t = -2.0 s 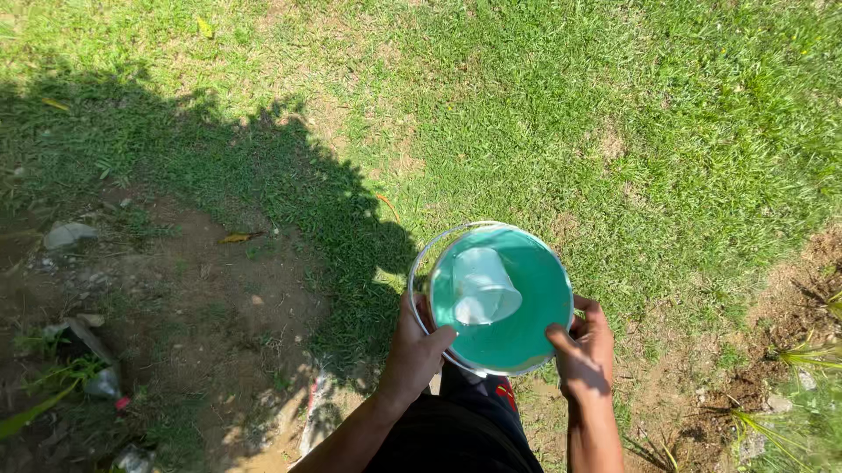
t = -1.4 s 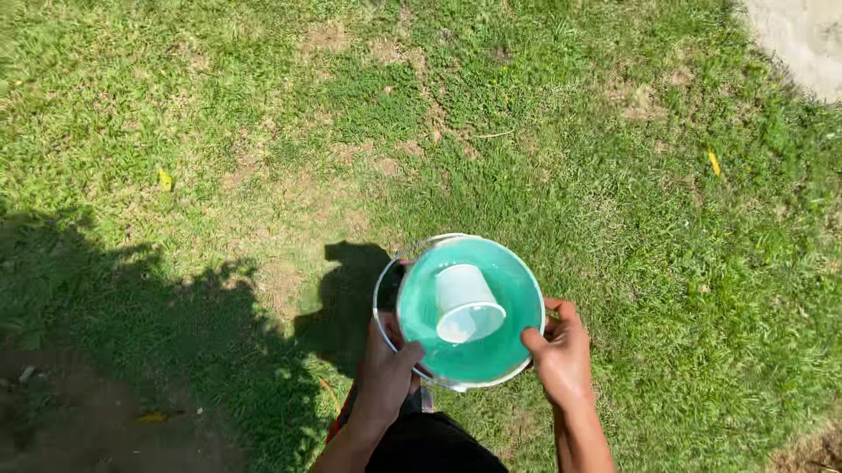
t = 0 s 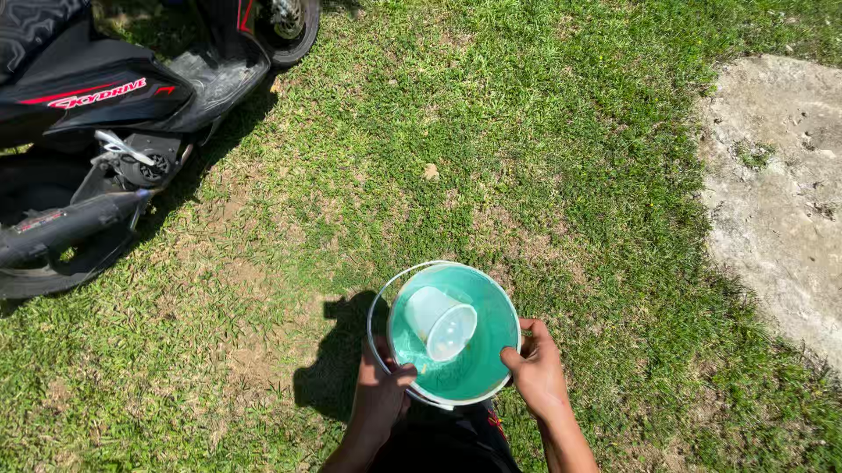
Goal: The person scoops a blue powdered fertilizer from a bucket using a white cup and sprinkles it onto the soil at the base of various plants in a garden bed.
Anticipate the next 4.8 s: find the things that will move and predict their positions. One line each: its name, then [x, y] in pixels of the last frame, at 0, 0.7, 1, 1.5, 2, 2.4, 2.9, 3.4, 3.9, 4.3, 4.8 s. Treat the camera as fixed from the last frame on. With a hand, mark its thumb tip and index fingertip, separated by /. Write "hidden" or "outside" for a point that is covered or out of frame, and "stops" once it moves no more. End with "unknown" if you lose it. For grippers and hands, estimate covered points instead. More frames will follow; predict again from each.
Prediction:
white bucket with teal interior: [454, 334] outside outside outside outside outside outside outside outside outside outside
white plastic cup: [441, 323] outside outside outside outside outside outside outside outside outside outside
left hand: [411, 373]/[397, 354] [428, 17]/[416, 15] outside outside outside outside outside outside outside outside outside
right hand: [505, 353]/[510, 330] outside outside outside outside outside outside outside outside outside outside

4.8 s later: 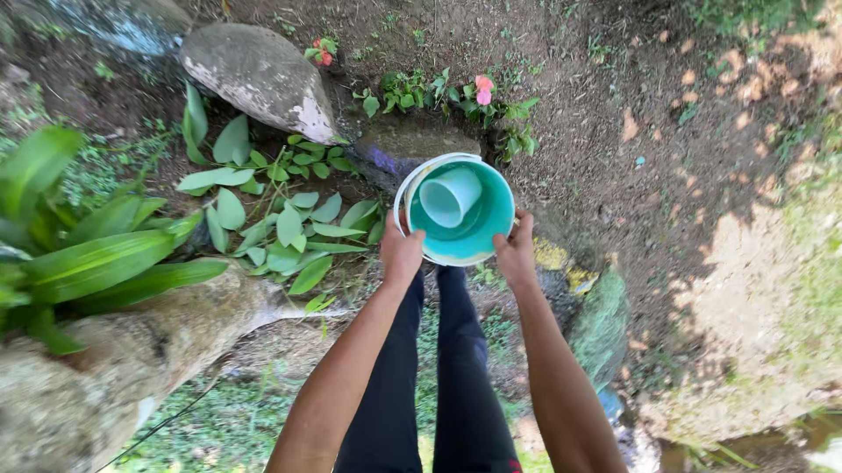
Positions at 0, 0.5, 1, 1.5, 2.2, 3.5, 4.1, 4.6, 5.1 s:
white bucket with teal interior: [457, 210] [463, 181] stops
white plastic cup: [449, 197] [450, 167] [452, 168] [448, 171] [504, 170] [550, 192] [551, 171] [559, 159] [547, 134]
left hand: [420, 233]/[410, 217] [425, 183]/[381, 181] [427, 185]/[417, 157] [429, 187]/[420, 158] [435, 195]/[426, 164] [424, 199]/[417, 168] stops
right hand: [497, 237]/[510, 214] [499, 205]/[512, 177] [458, 199]/[454, 195] [449, 194]/[450, 189] [518, 209]/[501, 194] [550, 220]/[546, 213] [546, 197]/[547, 193] [555, 184]/[556, 182] [545, 157]/[546, 153]

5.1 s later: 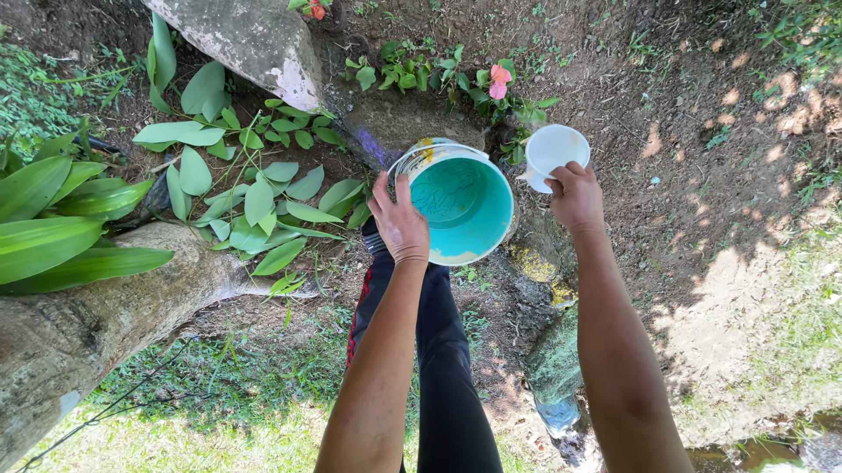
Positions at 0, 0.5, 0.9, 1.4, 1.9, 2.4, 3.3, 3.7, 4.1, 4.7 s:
white bucket with teal interior: [453, 201] [453, 202] [453, 201] [454, 201] [454, 199] [452, 200] [449, 197] [448, 196] [448, 197] [434, 195]
white plastic cup: [556, 158] [550, 136] [547, 132] [523, 127] [528, 111] [526, 104] [491, 101] [470, 90] [450, 82] [421, 77]
right hand: [550, 182]/[551, 178] [548, 165]/[550, 161] [544, 162]/[546, 158] [525, 154]/[526, 149] [533, 142]/[533, 137] [527, 135]/[528, 130] [503, 132]/[500, 127] [488, 118]/[482, 114] [471, 111]/[463, 109] [436, 99]/[430, 94]

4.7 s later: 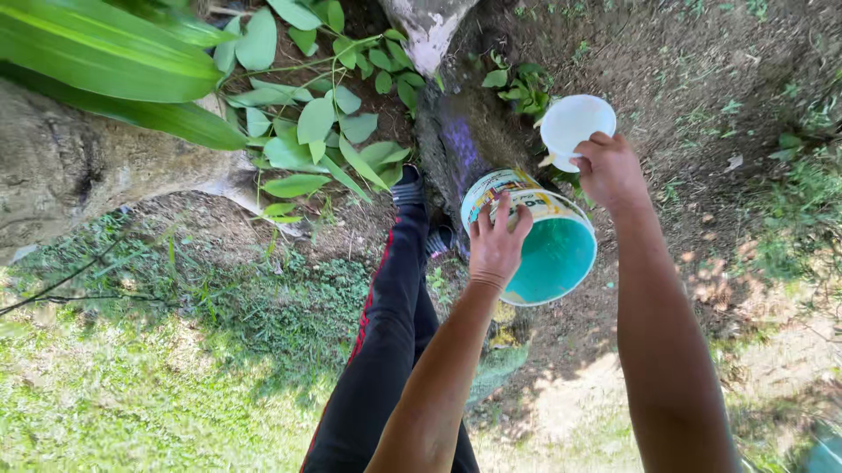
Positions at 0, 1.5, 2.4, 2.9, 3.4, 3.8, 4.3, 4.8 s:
white plastic cup: [578, 131] [580, 50] [637, 90] [556, 260] [552, 262] [518, 261] [506, 250] [527, 266]
left hand: [511, 226]/[520, 205] [515, 234]/[528, 210] [514, 234]/[527, 210] [508, 232]/[521, 207] [501, 232]/[514, 204] [493, 246]/[509, 213] stops
right hand: [575, 158]/[576, 151] [576, 83]/[578, 76] [615, 136]/[623, 126] [544, 284]/[550, 279] [529, 284]/[543, 280] [509, 257]/[522, 252] [508, 249]/[525, 237] [533, 286]/[552, 255]

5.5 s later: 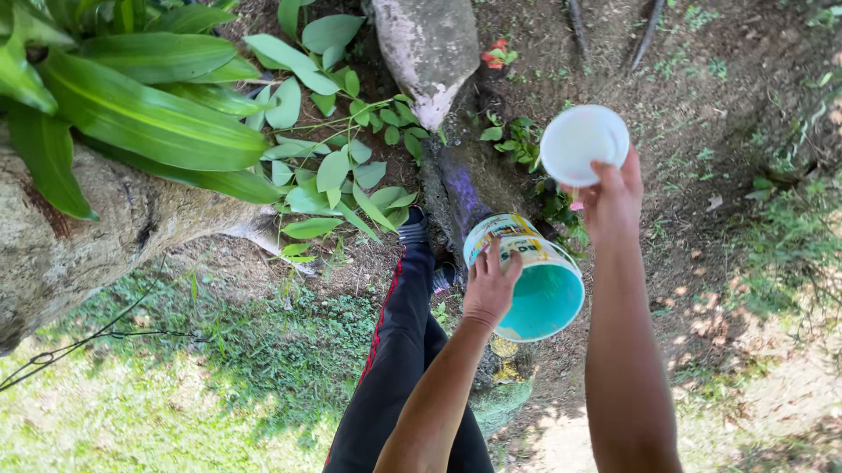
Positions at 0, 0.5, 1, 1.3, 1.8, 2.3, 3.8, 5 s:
white bucket with teal interior: [525, 277] [523, 273] [522, 271] [524, 273] [524, 278] [524, 278] [483, 390] outside
white plastic cup: [584, 146] [566, 77] [569, 73] [582, 83] [566, 131] [588, 152] [485, 353] [371, 423]
left hand: [504, 277]/[515, 252] [513, 281]/[520, 257] [513, 280]/[521, 256] [507, 281]/[518, 257] [504, 278]/[517, 256] [501, 279]/[516, 255] [506, 416]/[499, 405] outside
right hand: [597, 165]/[611, 133] [577, 83]/[597, 61] [580, 81]/[601, 55] [595, 94]/[604, 70] [575, 140]/[592, 116] [603, 171]/[605, 141] [495, 373]/[518, 341] [378, 425]/[371, 392]

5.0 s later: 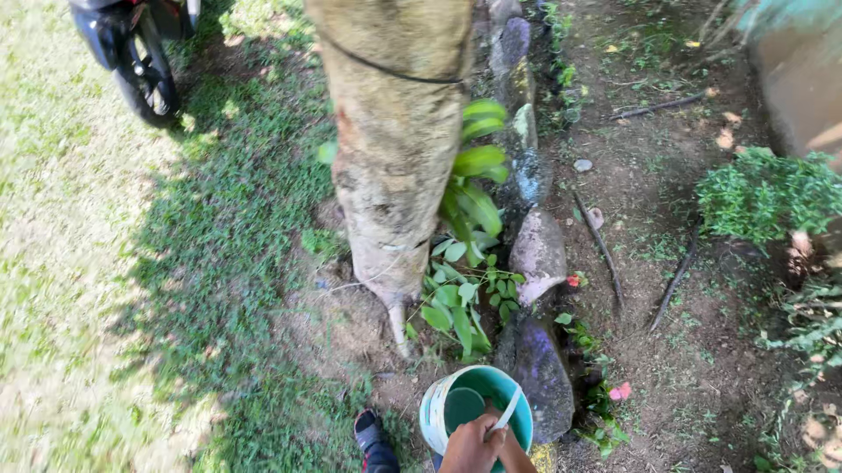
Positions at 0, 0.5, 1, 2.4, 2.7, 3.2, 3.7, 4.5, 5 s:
white bucket with teal interior: [478, 415] [373, 426] [323, 447] outside outside [91, 329] [96, 183] [164, 53] outside
white plastic cup: [464, 410] [379, 418] [342, 427] outside [120, 460] [111, 331] [128, 203] [183, 76] [279, 11]
left hand: [500, 434]/[499, 430] [405, 456]/[405, 449] [333, 470]/[339, 462] outside outside [78, 330]/[100, 328] [88, 189]/[107, 195] [164, 56]/[175, 64] outside
right hand: [471, 412]/[477, 383] [373, 433]/[369, 410] [347, 461]/[354, 458] outside outside [133, 346]/[130, 346] [142, 222]/[140, 220] [179, 95]/[174, 83] [277, 31]/[279, 14]

